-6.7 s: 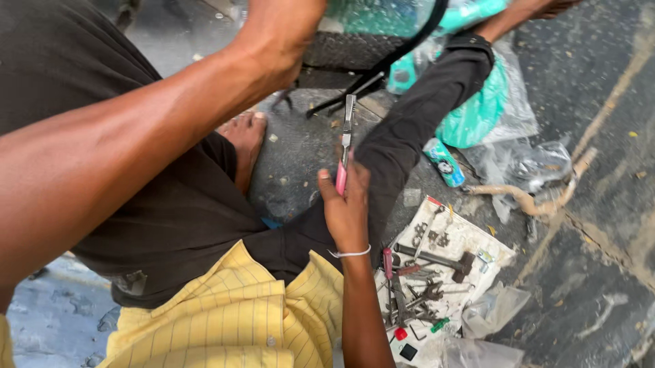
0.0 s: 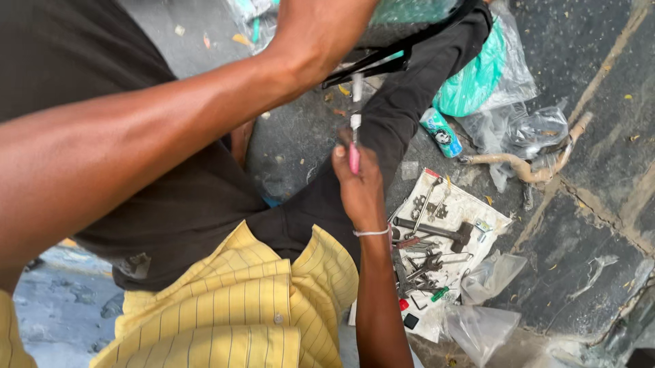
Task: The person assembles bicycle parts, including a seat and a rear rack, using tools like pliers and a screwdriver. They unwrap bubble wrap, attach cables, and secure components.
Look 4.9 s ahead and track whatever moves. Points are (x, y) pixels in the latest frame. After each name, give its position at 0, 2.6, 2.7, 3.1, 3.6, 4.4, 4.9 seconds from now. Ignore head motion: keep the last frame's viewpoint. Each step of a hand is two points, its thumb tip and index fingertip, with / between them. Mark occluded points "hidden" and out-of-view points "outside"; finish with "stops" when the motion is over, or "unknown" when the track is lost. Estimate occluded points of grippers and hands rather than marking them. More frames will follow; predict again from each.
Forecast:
pink-handled pliers: (355, 131) (329, 124) (326, 121) (323, 125) (331, 186) (474, 194) (480, 202)
bubble-wrapped blue seat with black rack frame: hidden hidden hidden hidden (422, 52) (454, 103) (456, 122)
right hand: (340, 148)/(341, 131) (307, 152)/(324, 129) (304, 147)/(322, 127) (296, 161)/(299, 145) (309, 235)/(300, 196) (431, 187)/(459, 154) (433, 198)/(458, 176)

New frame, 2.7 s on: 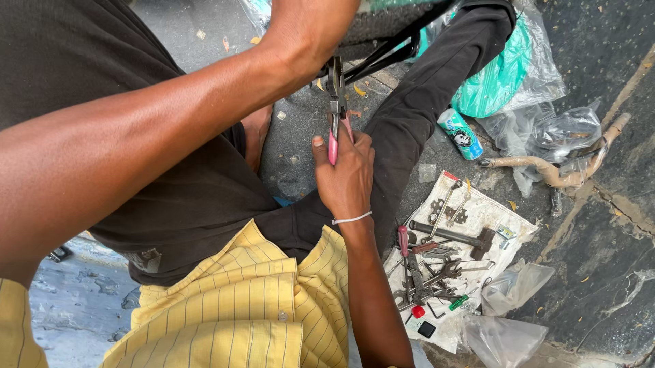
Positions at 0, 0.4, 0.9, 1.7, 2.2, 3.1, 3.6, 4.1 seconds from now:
pink-handled pliers: (338, 114) (334, 118) (340, 179) (488, 188) (495, 197) (430, 273) (423, 280) (414, 289)
bubble-wrapped blue seat with black rack frame: hidden hidden (430, 37) (463, 89) (464, 109) (415, 165) (426, 165) (425, 171)
right hand: (315, 141)/(334, 120) (308, 155)/(311, 139) (316, 228)/(309, 189) (440, 179)/(473, 146) (443, 192)/(472, 170) (407, 299)/(433, 274) (403, 301)/(427, 280) (401, 312)/(387, 286)

